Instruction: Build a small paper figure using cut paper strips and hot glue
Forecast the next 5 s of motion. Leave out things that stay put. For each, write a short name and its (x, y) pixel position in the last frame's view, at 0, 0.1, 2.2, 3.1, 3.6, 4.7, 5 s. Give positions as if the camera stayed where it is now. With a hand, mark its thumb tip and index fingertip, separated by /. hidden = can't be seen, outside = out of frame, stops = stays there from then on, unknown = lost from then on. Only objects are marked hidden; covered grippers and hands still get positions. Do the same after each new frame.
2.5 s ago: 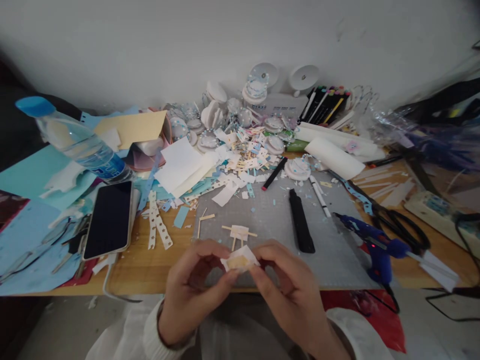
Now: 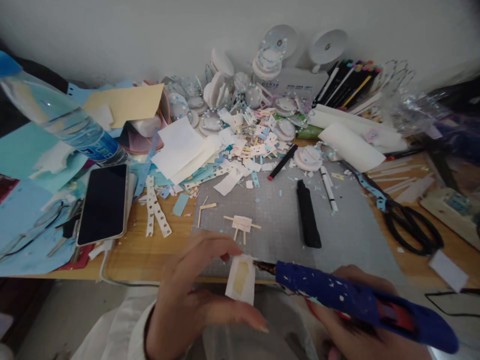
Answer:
folded white paper rectangle: (241, 279) (242, 279) (235, 260) (242, 272) (243, 269) (249, 259) (253, 262)
blue hot glue gun: (360, 302) (361, 303) (376, 232) stops
left hand: (271, 341)/(240, 259) (269, 339)/(241, 257) (235, 269)/(246, 243) (247, 278)/(260, 257) (246, 274)/(259, 252) (245, 261)/(259, 241) (246, 255)/(261, 249)

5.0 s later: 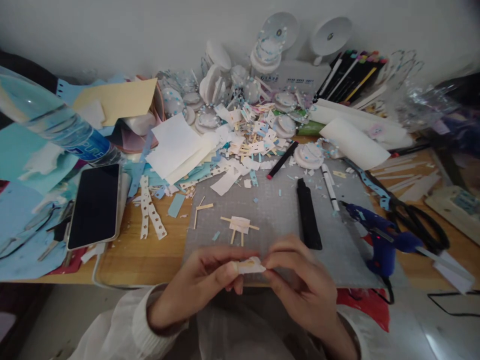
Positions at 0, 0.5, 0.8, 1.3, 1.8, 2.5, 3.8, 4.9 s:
folded white paper rectangle: (251, 266) (246, 241) (227, 228) (234, 199) stops
paper figure body with strip limbs: (240, 225) (240, 225) (240, 225) (240, 225) (240, 225) (240, 225) (240, 225) (248, 210)
thin cream paper sliver: (196, 219) (196, 219) hidden hidden hidden (209, 225) (176, 210) (176, 210)
thin white paper sliver: (201, 201) (201, 201) (201, 201) (201, 201) (212, 207) (231, 216) hidden (270, 192)
left hand: (241, 262)/(258, 254) (234, 249)/(241, 228) (214, 223)/(216, 221) (198, 211)/(196, 205) (186, 214)/(192, 214) (219, 209)/(221, 224) (171, 197)/(186, 190) (192, 206)/(201, 209)
right hand: (266, 267)/(263, 270) (257, 237)/(262, 245) (261, 228)/(269, 240) (276, 234)/(271, 228) (295, 254)/(289, 247) (231, 215)/(229, 212) (278, 196)/(262, 184) (263, 216)/(259, 220)

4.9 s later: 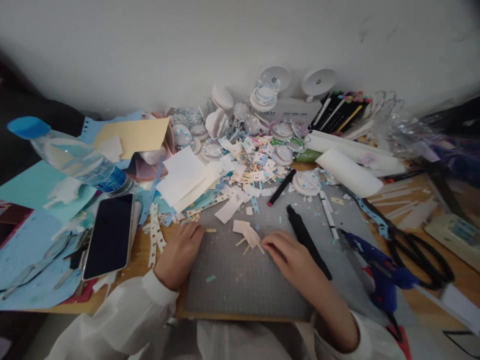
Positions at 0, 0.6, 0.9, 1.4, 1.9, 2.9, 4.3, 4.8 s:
blue hot glue gun: (378, 263) (378, 263) (378, 263) (378, 263) (378, 263) (378, 263) (378, 263) (389, 260)
paper figure body with strip limbs: (252, 238) (247, 241) (239, 255) stops
short flat yellow paper strip: (211, 230) (211, 230) (211, 230) (225, 235) (247, 242) (249, 237) (234, 228) (240, 222)
left hand: (199, 235)/(207, 236) (209, 234)/(210, 231) (209, 233)/(209, 235) (211, 234)/(214, 237) (245, 239)/(249, 242) (246, 236)/(247, 233) (238, 224)/(233, 229) (240, 227)/(240, 227)
right hand: (266, 246)/(262, 250) (252, 251)/(248, 240) (252, 261)/(241, 253) (254, 245)/(238, 233) (250, 240)/(252, 235) (250, 237)/(248, 231) unknown

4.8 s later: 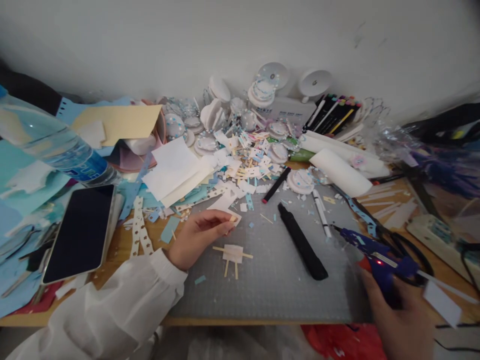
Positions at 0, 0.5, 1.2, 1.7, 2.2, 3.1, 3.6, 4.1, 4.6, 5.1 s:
blue hot glue gun: (381, 258) (398, 235) (290, 227) (294, 227) (295, 229) (309, 229) (387, 262) (383, 259) stops
short flat yellow paper strip: (233, 219) (232, 221) (234, 227) (236, 229) (236, 230) (235, 225) (231, 219) (235, 231) (237, 244) (258, 216)
left hand: (234, 223)/(234, 223) (232, 222)/(232, 221) (235, 228)/(236, 224) (237, 230)/(236, 226) (237, 229)/(237, 228) (235, 225)/(234, 223) (234, 223)/(231, 218) (235, 229)/(232, 229) (236, 242)/(234, 241) (241, 252)/(239, 237)
right hand: (356, 272)/(377, 282) (347, 241)/(373, 249) (283, 232)/(290, 231) (282, 232)/(292, 239) (283, 233)/(292, 235) (290, 230)/(300, 232) (369, 265)/(382, 270) (355, 313)/(344, 305) (237, 243)/(230, 252) (264, 220)/(266, 223)

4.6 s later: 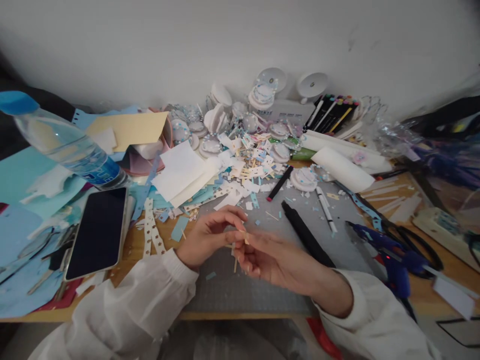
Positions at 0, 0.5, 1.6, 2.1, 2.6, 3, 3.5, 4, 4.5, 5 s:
paper figure body with strip limbs: (236, 252) (243, 250) (249, 251) (250, 252) (250, 253) (252, 237) (253, 238) (252, 239) (254, 239) (253, 254)
short flat yellow paper strip: (246, 238) (265, 212) (261, 243) (258, 244) (258, 244) (249, 219) (245, 228) (244, 227) (250, 225) (245, 236)
left hand: (245, 235)/(243, 234) (250, 247)/(246, 233) (251, 248)/(250, 235) (253, 252)/(253, 242) (254, 252)/(254, 243) (250, 239)/(242, 229) (245, 222)/(245, 230) (246, 223)/(241, 222) (251, 232)/(250, 233) (252, 244)/(246, 254)
right hand: (246, 235)/(239, 245) (270, 215)/(272, 218) (262, 241)/(274, 246) (258, 243)/(270, 246) (254, 245)/(264, 246) (254, 243)/(257, 234) (257, 239)/(259, 236) (255, 241)/(255, 235) (258, 238)/(263, 238) (256, 248)/(262, 248)

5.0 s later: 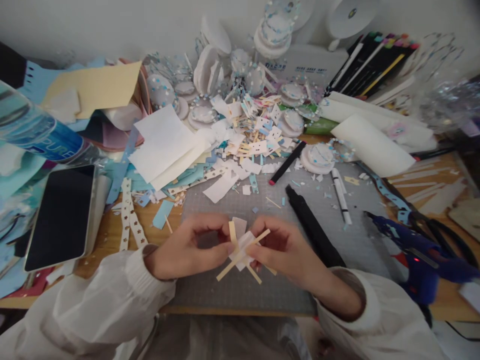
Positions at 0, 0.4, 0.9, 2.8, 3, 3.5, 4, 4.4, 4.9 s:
paper figure body with strip limbs: (244, 250) (244, 251) (252, 241) (259, 238) (246, 246) (229, 261) (229, 260) (226, 251) (228, 245)
short flat yellow paper strip: (233, 232) (233, 233) (239, 228) (263, 219) (255, 224) (243, 245) (238, 251) (235, 244) (238, 244)
left hand: (240, 245)/(232, 256) (243, 247)/(233, 257) (217, 204)/(223, 217) (171, 305)/(174, 280) (243, 249)/(244, 233) (235, 256)/(231, 264) (236, 258)/(233, 262) (231, 250)/(232, 252) (226, 250)/(232, 249)
right hand: (245, 250)/(254, 247) (245, 256)/(254, 247) (250, 241)/(257, 240) (261, 246)/(276, 237) (253, 259)/(267, 253) (261, 249)/(260, 238) (254, 249)/(246, 246) (247, 248)/(241, 249) (245, 247)/(239, 247)

